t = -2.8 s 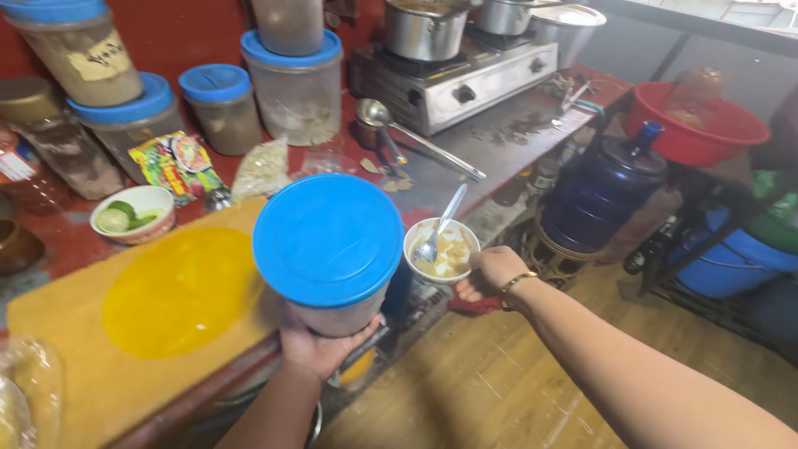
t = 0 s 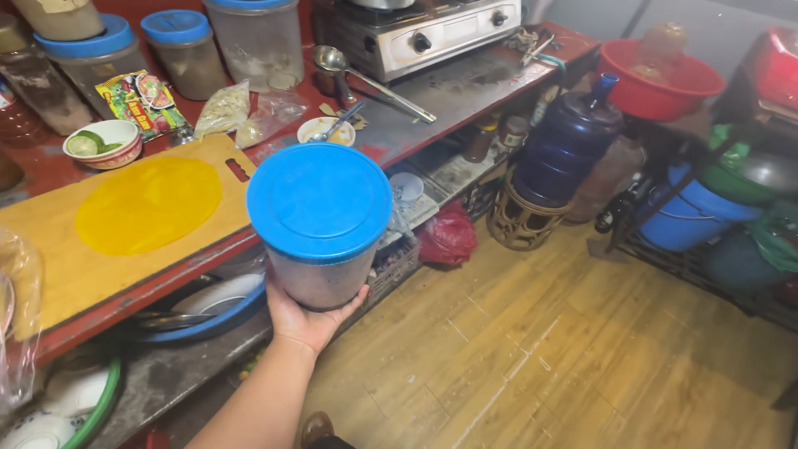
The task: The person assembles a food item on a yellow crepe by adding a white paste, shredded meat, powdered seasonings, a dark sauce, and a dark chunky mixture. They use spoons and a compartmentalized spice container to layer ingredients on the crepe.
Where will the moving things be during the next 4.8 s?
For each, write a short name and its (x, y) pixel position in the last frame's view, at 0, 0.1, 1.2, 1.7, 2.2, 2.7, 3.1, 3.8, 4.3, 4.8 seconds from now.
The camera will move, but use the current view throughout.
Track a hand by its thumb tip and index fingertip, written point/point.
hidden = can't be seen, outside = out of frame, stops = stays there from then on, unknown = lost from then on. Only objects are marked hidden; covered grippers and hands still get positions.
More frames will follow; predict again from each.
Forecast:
tall plastic container with blue lid and yellow sticker: (319, 227) (304, 219) (277, 105) (263, 97) (286, 93) stops
small white bowl of paste: (325, 132) (325, 132) (325, 132) (325, 132) (325, 132) (325, 132) (325, 132) (316, 145) (309, 145) (297, 150)
metal spoon: (339, 122) (339, 122) (339, 122) (339, 122) (339, 122) (339, 122) (346, 121) (331, 130) (327, 149) (329, 159)
left hand: (269, 257)/(317, 247) (257, 250)/(306, 239) (263, 142)/(241, 109) (272, 122)/(251, 95) (295, 127)/(249, 100) (303, 131)/(245, 111) (323, 151)/(307, 147) (304, 164)/(289, 164) (297, 163)/(298, 157) (257, 178)/(262, 173)

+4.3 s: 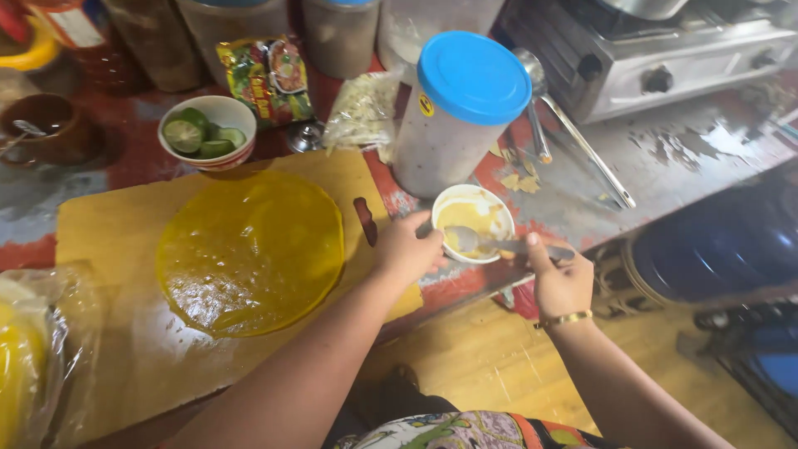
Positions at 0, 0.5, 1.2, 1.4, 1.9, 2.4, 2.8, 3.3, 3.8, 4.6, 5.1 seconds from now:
small white bowl of paste: (473, 224) (453, 225) (453, 225) (453, 225) (453, 225) (453, 225) (453, 225) (453, 225) (464, 227) (550, 210) (553, 200)
metal spoon: (501, 246) (477, 250) (272, 249) (217, 245) (156, 271) (220, 234) (476, 253) (482, 247) (491, 247) (573, 229) (578, 213)
left hand: (441, 232)/(439, 213) (387, 246)/(390, 231) (171, 262)/(173, 247) (156, 272)/(151, 251) (147, 271)/(139, 243) (152, 272)/(144, 245) (163, 277)/(146, 249) (385, 252)/(379, 219) (440, 240)/(423, 212) (537, 237)/(518, 213) (542, 228)/(507, 194)
right hand: (532, 239)/(524, 244) (544, 257)/(527, 258) (375, 221)/(366, 223) (330, 217)/(327, 214) (273, 246)/(274, 236) (319, 219)/(316, 214) (515, 236)/(505, 223) (531, 254)/(521, 248) (508, 259)/(496, 259) (580, 231)/(572, 227) (581, 229)/(571, 230)

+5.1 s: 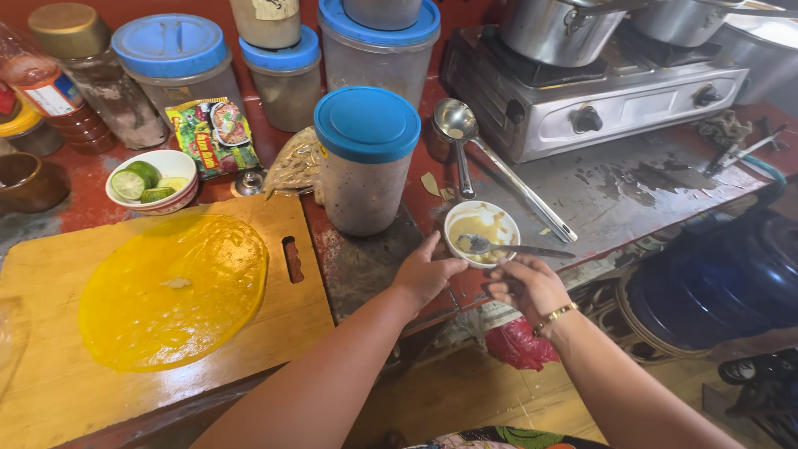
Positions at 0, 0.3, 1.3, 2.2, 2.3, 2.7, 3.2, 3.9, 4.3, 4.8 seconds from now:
clear bag full of pale shredded food: (294, 163) (294, 163) (294, 163) (294, 163) (294, 163) (287, 145) (292, 153) (30, 202) outside outside
left hand: (462, 262)/(437, 231) (367, 269)/(352, 234) (62, 350)/(42, 327) (69, 367)/(50, 331) (57, 361)/(39, 325) (66, 314)/(40, 282) (71, 305)/(51, 274) outside outside outside
right hand: (507, 263)/(501, 264) (444, 313)/(439, 310) (319, 271)/(337, 258) (314, 264)/(341, 257) (308, 241)/(320, 228) (299, 179)/(286, 163) (308, 154)/(313, 147) (18, 145)/(2, 136) outside outside

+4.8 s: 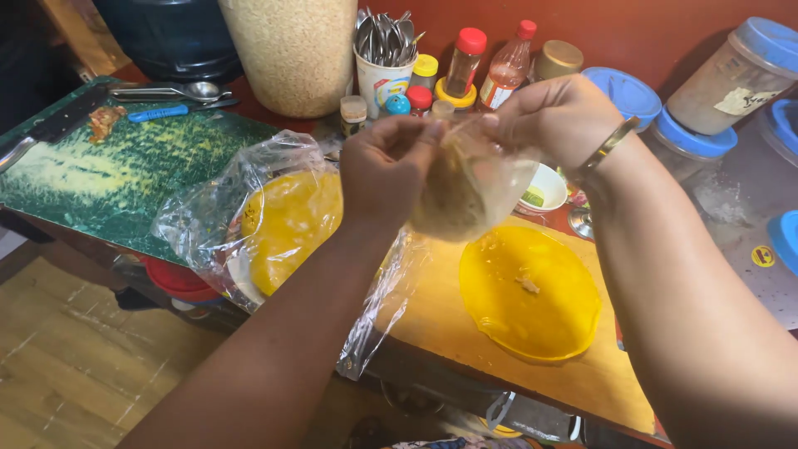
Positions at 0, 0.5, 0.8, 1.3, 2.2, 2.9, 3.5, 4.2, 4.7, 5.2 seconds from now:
clear bag full of pale shredded food: (464, 182) (437, 186) (430, 188) (435, 199) (464, 181) (438, 148) (397, 148) (369, 166) (384, 183) (364, 179)
left hand: (442, 129)/(444, 128) (419, 107)/(420, 126) (399, 111)/(399, 131) (403, 143)/(391, 142) (469, 119)/(463, 129) (423, 100)/(427, 118) (368, 116)/(374, 127) (343, 151)/(343, 160) (339, 178)/(318, 160) (482, 278)/(478, 239)
right hand: (494, 128)/(494, 133) (481, 171)/(476, 135) (449, 197)/(443, 173) (477, 150)/(459, 160) (505, 128)/(508, 120) (420, 196)/(458, 162) (407, 186)/(412, 145) (393, 194)/(388, 160) (427, 206)/(433, 179) (542, 270)/(542, 267)

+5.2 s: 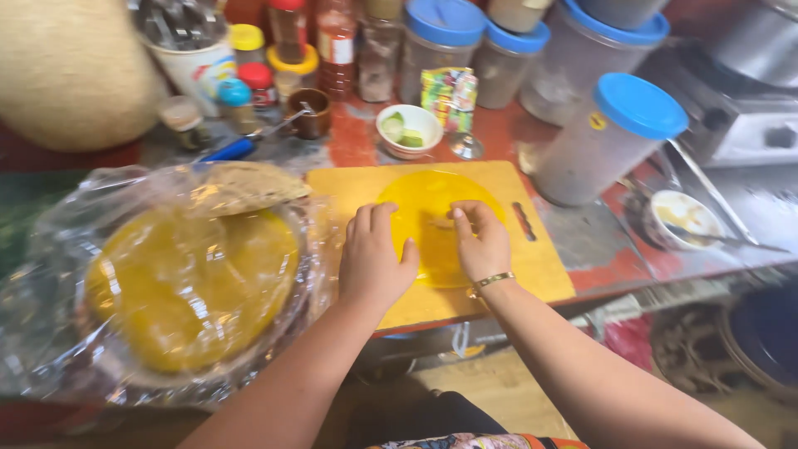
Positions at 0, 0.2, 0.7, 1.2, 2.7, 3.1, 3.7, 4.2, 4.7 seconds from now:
tall plastic container with blue lid and yellow sticker: (605, 140) (605, 140) (605, 140) (605, 140) (605, 140) (605, 140) (602, 153) (639, 175) (628, 182)
left hand: (407, 243)/(389, 208) (411, 254)/(394, 222) (401, 253)/(381, 225) (399, 248)/(382, 223) (392, 252)/(374, 207) (396, 249)/(380, 211) stops
right hand: (457, 213)/(456, 210) (520, 237)/(523, 230) (550, 248)/(557, 234) (538, 245)/(581, 203) (540, 257)/(549, 216) (559, 244)/(577, 206) (625, 145)/(642, 83) (676, 174)/(665, 104) (584, 139)/(597, 94)

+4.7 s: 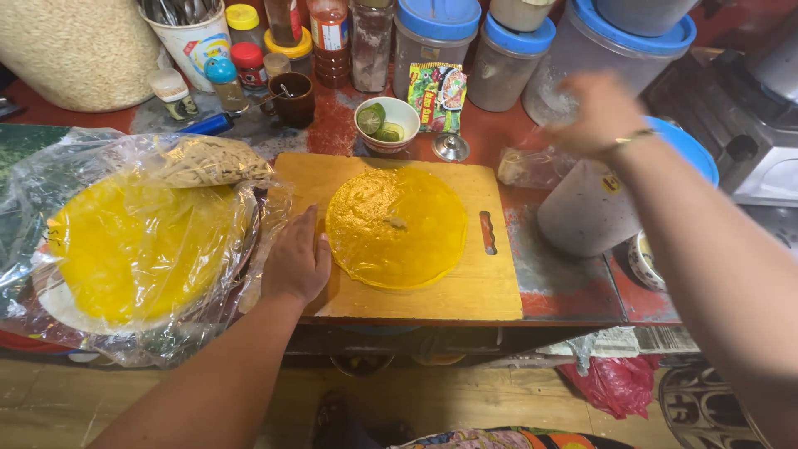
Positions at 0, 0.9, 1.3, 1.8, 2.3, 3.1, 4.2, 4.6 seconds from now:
clear bag full of pale shredded food: (209, 162) (209, 162) (209, 162) (209, 162) (209, 162) (208, 173) (174, 136) (123, 145)
nearly empty clear plastic bag: (530, 166) (464, 148) (334, 189) (97, 105) (66, 78) (90, 118) outside outside
left hand: (322, 238)/(312, 206) (329, 232)/(305, 196) (335, 208)/(286, 156) (59, 94)/(57, 96) (24, 51)/(21, 50) (55, 104)/(71, 108) (105, 176)/(104, 122) (84, 172)/(63, 133)
right hand: (545, 145)/(567, 96) (480, 104)/(476, 96) (311, 124)/(306, 124) (186, 110)/(193, 105) (191, 132)/(200, 125) (215, 187)/(205, 145) (163, 101)/(151, 101) (62, 111)/(48, 104)

